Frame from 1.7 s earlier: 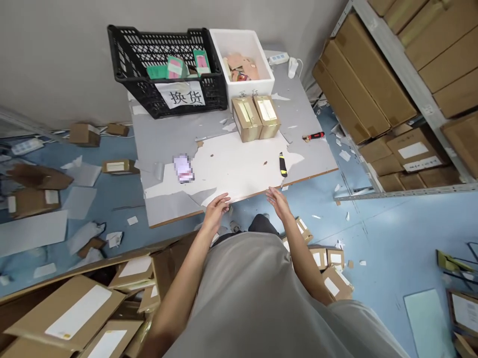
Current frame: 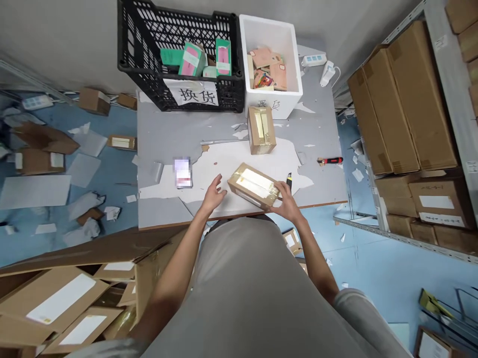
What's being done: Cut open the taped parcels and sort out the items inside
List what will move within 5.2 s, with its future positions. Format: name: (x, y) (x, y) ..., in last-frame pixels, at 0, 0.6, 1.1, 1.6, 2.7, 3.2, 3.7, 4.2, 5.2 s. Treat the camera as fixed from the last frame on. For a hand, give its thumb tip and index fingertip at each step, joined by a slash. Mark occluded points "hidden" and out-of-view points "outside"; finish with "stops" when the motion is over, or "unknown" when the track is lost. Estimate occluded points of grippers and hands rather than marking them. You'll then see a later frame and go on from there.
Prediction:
long taped parcel with white labels: (254, 186) (250, 188) (245, 187) (240, 191) (247, 194) (248, 182) (249, 179) (252, 187) (254, 189)
left hand: (226, 191)/(225, 176) (229, 204)/(225, 188) (224, 191)/(224, 192) (218, 206)/(220, 202) (224, 204)/(226, 195) (228, 191)/(228, 192) (229, 192)/(227, 189) (231, 189)/(228, 189) (236, 196)/(235, 198)
right hand: (267, 207)/(271, 184) (260, 200)/(267, 186) (261, 188)/(264, 184) (262, 202)/(261, 200) (265, 203)/(263, 196) (269, 187)/(266, 187) (270, 186)/(269, 185) (271, 182)/(271, 183) (274, 181)/(272, 183)

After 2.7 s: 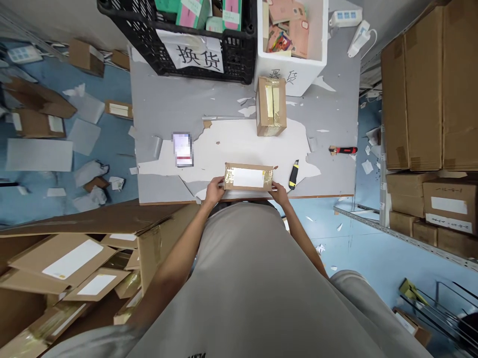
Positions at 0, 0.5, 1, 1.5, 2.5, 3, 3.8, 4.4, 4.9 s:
long taped parcel with white labels: (249, 178) (252, 166) (253, 163) (256, 171) (258, 175) (238, 181) (255, 167) (253, 169) (252, 165)
left hand: (225, 186)/(227, 177) (230, 173)/(230, 174) (230, 175)/(228, 171) (233, 173)/(230, 172) (238, 181)/(236, 182) (211, 191)/(213, 193) (232, 184)/(232, 180) (227, 176)/(227, 174) (260, 124)/(255, 117)
right hand: (267, 190)/(266, 182) (273, 173)/(269, 173) (274, 173)/(274, 171) (276, 168)/(275, 169) (279, 168)/(277, 169) (231, 188)/(228, 186) (277, 176)/(278, 178) (274, 170)/(274, 172) (275, 122)/(278, 117)

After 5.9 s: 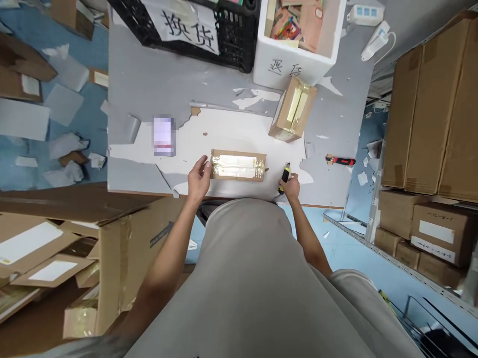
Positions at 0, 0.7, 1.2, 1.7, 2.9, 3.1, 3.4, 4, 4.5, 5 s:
long taped parcel with white labels: (238, 166) (246, 166) (246, 166) (246, 167) (246, 167) (253, 171) (260, 176) (237, 175) stops
yellow and black utility knife: (285, 178) (227, 176) (212, 177) (261, 175) (266, 176) (282, 181) (289, 192) (269, 187) (282, 193) (268, 188)
left hand: (210, 161)/(206, 154) (228, 174)/(228, 165) (228, 172)/(229, 164) (228, 171)/(228, 164) (228, 172)/(228, 164) (234, 173)/(234, 166) (239, 174)/(241, 168) (230, 167)/(214, 167) stops
right hand: (281, 181)/(290, 174) (243, 174)/(242, 166) (238, 171)/(235, 167) (272, 167)/(270, 168) (266, 170)/(263, 173) (282, 174)/(277, 176) (287, 186)/(282, 184) (268, 182)/(259, 178) (277, 187)/(274, 189) (266, 182)/(261, 182)

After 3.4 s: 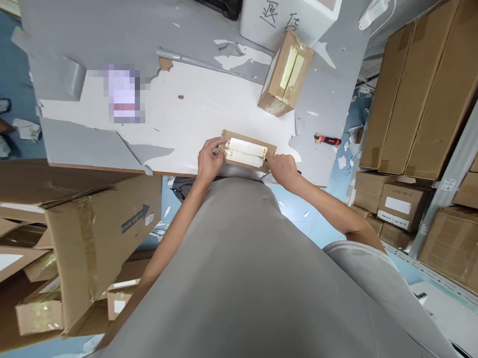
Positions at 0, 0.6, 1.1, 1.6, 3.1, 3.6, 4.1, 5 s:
long taped parcel with white labels: (248, 151) (221, 148) (221, 147) (221, 147) (226, 143) (246, 141) (248, 140) (251, 141)
yellow and black utility knife: (281, 165) (259, 159) (273, 166) (259, 160) (265, 155) (269, 143) (267, 141) (235, 156)
left hand: (225, 148)/(227, 141) (214, 139)/(195, 138) (214, 139)/(194, 139) (215, 139)/(195, 136) (199, 135)/(190, 141) (229, 155)/(224, 132) (232, 148)/(226, 125) (229, 148)/(229, 131)
right hand: (277, 163)/(271, 161) (257, 158)/(247, 154) (267, 163)/(263, 165) (255, 157)/(249, 158) (250, 144)/(254, 145) (264, 144)/(265, 134) (262, 142)/(266, 131) (237, 158)/(239, 144)

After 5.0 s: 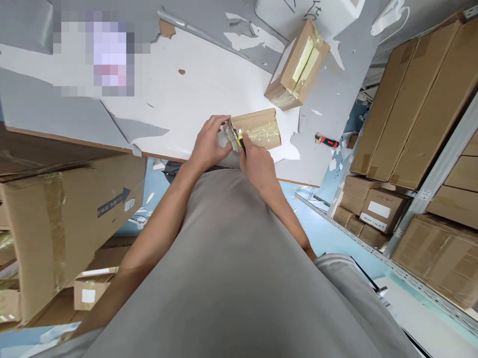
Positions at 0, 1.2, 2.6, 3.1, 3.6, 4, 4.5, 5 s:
long taped parcel with white labels: (255, 132) (255, 135) (228, 124) (230, 127) (222, 134) (222, 136) (228, 134) (230, 132)
yellow and black utility knife: (242, 145) (242, 161) (259, 135) (258, 139) (256, 152) (253, 147) (257, 151) (259, 147)
left hand: (232, 137)/(234, 118) (237, 118)/(234, 122) (258, 132)/(258, 117) (255, 131)/(258, 118) (239, 136)/(244, 122) (242, 141)/(245, 127) (248, 137)/(251, 125) (249, 138)/(252, 125)
right hand: (242, 148)/(243, 133) (247, 168)/(241, 164) (254, 137)/(258, 130) (263, 150)/(258, 143) (258, 157)/(254, 146) (257, 156)/(253, 148) (259, 158)/(253, 154) (260, 154)/(259, 144)

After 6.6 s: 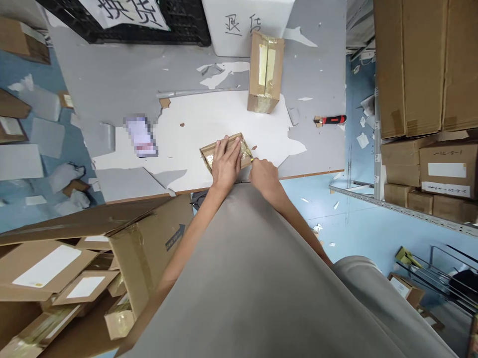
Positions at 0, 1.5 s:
yellow and black utility knife: (252, 160) (271, 152)
left hand: (241, 152)/(244, 141) (221, 168)/(214, 161)
right hand: (257, 168)/(253, 168) (264, 143)/(262, 145)

